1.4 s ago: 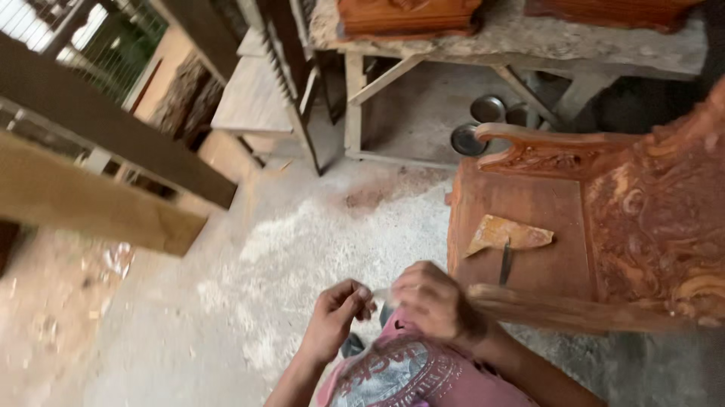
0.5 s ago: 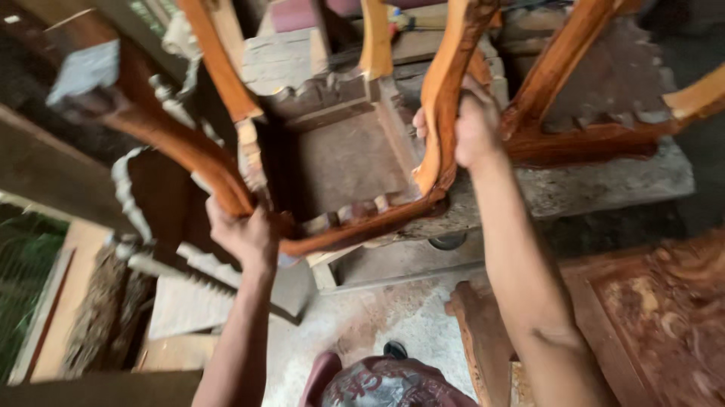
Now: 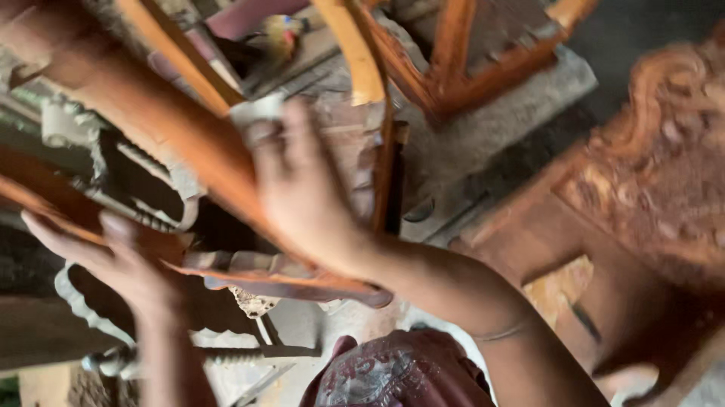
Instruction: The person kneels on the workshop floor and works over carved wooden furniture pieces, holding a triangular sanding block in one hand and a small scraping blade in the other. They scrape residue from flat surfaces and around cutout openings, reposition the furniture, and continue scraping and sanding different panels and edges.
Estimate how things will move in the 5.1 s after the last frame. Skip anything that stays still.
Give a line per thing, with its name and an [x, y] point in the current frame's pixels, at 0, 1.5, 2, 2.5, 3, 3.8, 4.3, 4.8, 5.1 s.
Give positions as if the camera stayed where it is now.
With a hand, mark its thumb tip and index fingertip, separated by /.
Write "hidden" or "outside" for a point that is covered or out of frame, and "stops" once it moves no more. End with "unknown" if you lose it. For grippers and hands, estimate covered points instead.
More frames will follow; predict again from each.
carved wooden side table with curved legs: [272, 181] [277, 218] [283, 216] [281, 210] [288, 215] [292, 213] [301, 214] stops
small white scrap of paper: [258, 110] [377, 147] [376, 145] [379, 148] [378, 156] [381, 159] stops
left hand: [144, 226]/[62, 214] [114, 335]/[170, 308] [133, 323]/[182, 295] [140, 319]/[186, 292] [157, 320]/[204, 302] [169, 318]/[211, 298] [195, 316]/[223, 297] [180, 322]/[217, 296] [182, 322]/[221, 298]
right hand: [258, 131]/[255, 123] [384, 159]/[385, 152] [386, 168]/[383, 152] [380, 158]/[385, 146] [390, 163]/[388, 155] [393, 163]/[380, 159] [408, 170]/[415, 161] [397, 166]/[393, 161] [398, 164]/[391, 159]

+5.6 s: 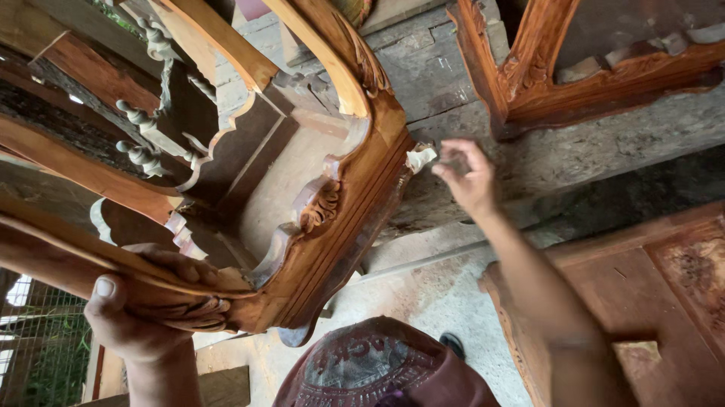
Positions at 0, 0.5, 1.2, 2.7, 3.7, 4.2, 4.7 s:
carved wooden side table with curved legs: [292, 190] [298, 191] [290, 202] [293, 211] [312, 157] [334, 161] [340, 167]
small white scrap of paper: [420, 157] [421, 156] [426, 169] [423, 178] hidden hidden hidden
left hand: [111, 288]/[170, 266] [111, 288]/[163, 264] [166, 310]/[197, 275] [236, 326]/[241, 290] [326, 181]/[324, 178] [63, 168]/[33, 121] [195, 239]/[185, 220]
right hand: [434, 169]/[445, 145] [430, 159]/[439, 151] [434, 174]/[433, 170] [423, 175]/[426, 177] [340, 229]/[367, 166] [388, 216]/[422, 175] [446, 95]/[471, 79]

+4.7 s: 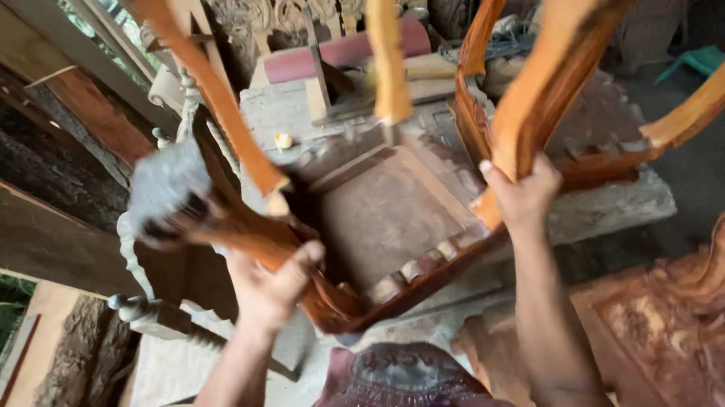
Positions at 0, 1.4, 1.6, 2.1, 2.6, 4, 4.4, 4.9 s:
carved wooden side table with curved legs: [385, 215] [454, 166] [462, 175] [458, 174] [613, 215] stops
left hand: [317, 251]/[302, 236] [403, 199]/[379, 186] [398, 212]/[376, 181] [337, 223]/[341, 217] [404, 376]/[410, 370] outside outside outside
right hand: [488, 167]/[505, 158] [584, 139]/[605, 146] [583, 162]/[592, 173] [423, 236]/[427, 229] [460, 404]/[469, 404] outside outside outside

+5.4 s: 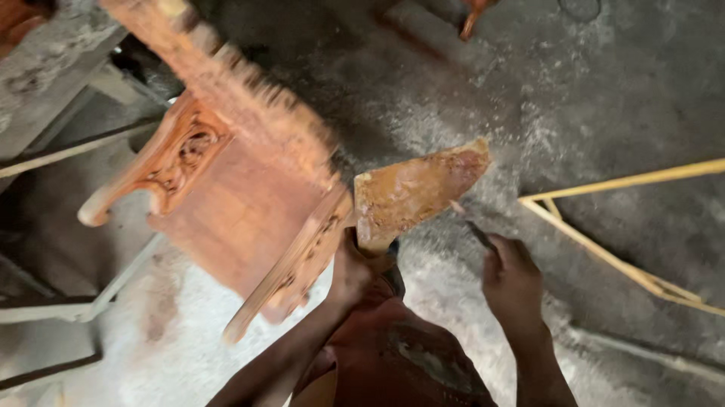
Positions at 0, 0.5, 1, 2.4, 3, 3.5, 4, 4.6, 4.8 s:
triangular wooden paddle block: [410, 192] [443, 50] outside outside outside outside outside outside outside
small scraping blade with black handle: [476, 231] [491, 70] outside outside outside outside outside outside outside
left hand: [390, 257]/[370, 234] [430, 126]/[401, 115] [386, 34]/[373, 37] outside outside outside outside stops
right hand: [490, 251]/[490, 237] [495, 94]/[488, 73] [441, 2]/outside outside outside outside outside outside outside

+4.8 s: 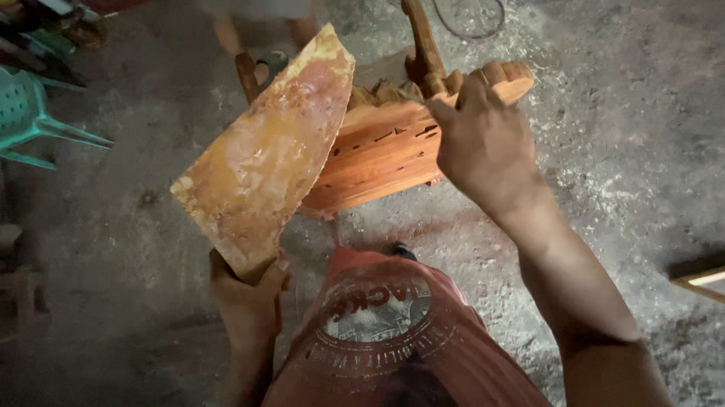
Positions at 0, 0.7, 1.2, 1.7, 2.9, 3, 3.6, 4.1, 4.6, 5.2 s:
triangular wooden paddle block: [265, 161] [216, 255] [198, 317] outside outside outside outside outside outside outside
small scraping blade with black handle: [419, 99] [396, 172] [355, 137] [210, 315] outside outside outside outside outside outside
left hand: [280, 260]/[251, 239] [262, 326]/[239, 316] [232, 380]/[210, 372] outside outside outside outside outside outside outside
right hand: [468, 113]/[439, 101] [425, 184]/[412, 171] [385, 160]/[369, 156] [228, 320]/[236, 319] outside outside outside outside outside outside

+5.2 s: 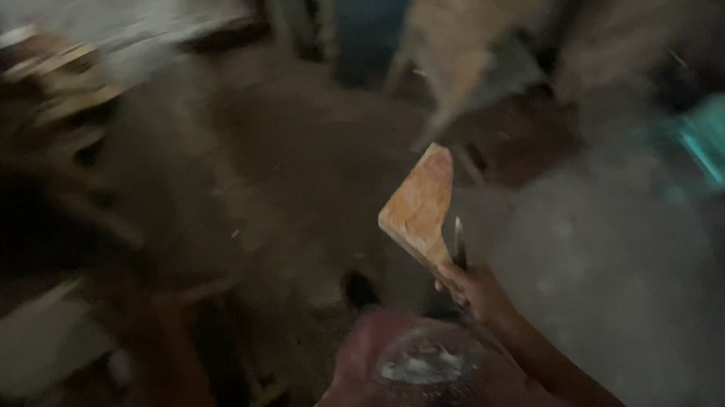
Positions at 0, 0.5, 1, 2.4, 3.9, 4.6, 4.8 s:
triangular wooden paddle block: [421, 206] [624, 286] outside outside outside outside outside
small scraping blade with black handle: [459, 243] [632, 347] outside outside outside outside outside
left hand: [155, 298]/[121, 301] [586, 353]/[570, 344] outside outside outside outside outside
right hand: [447, 266]/[444, 279] [608, 368]/[593, 358] outside outside outside outside outside

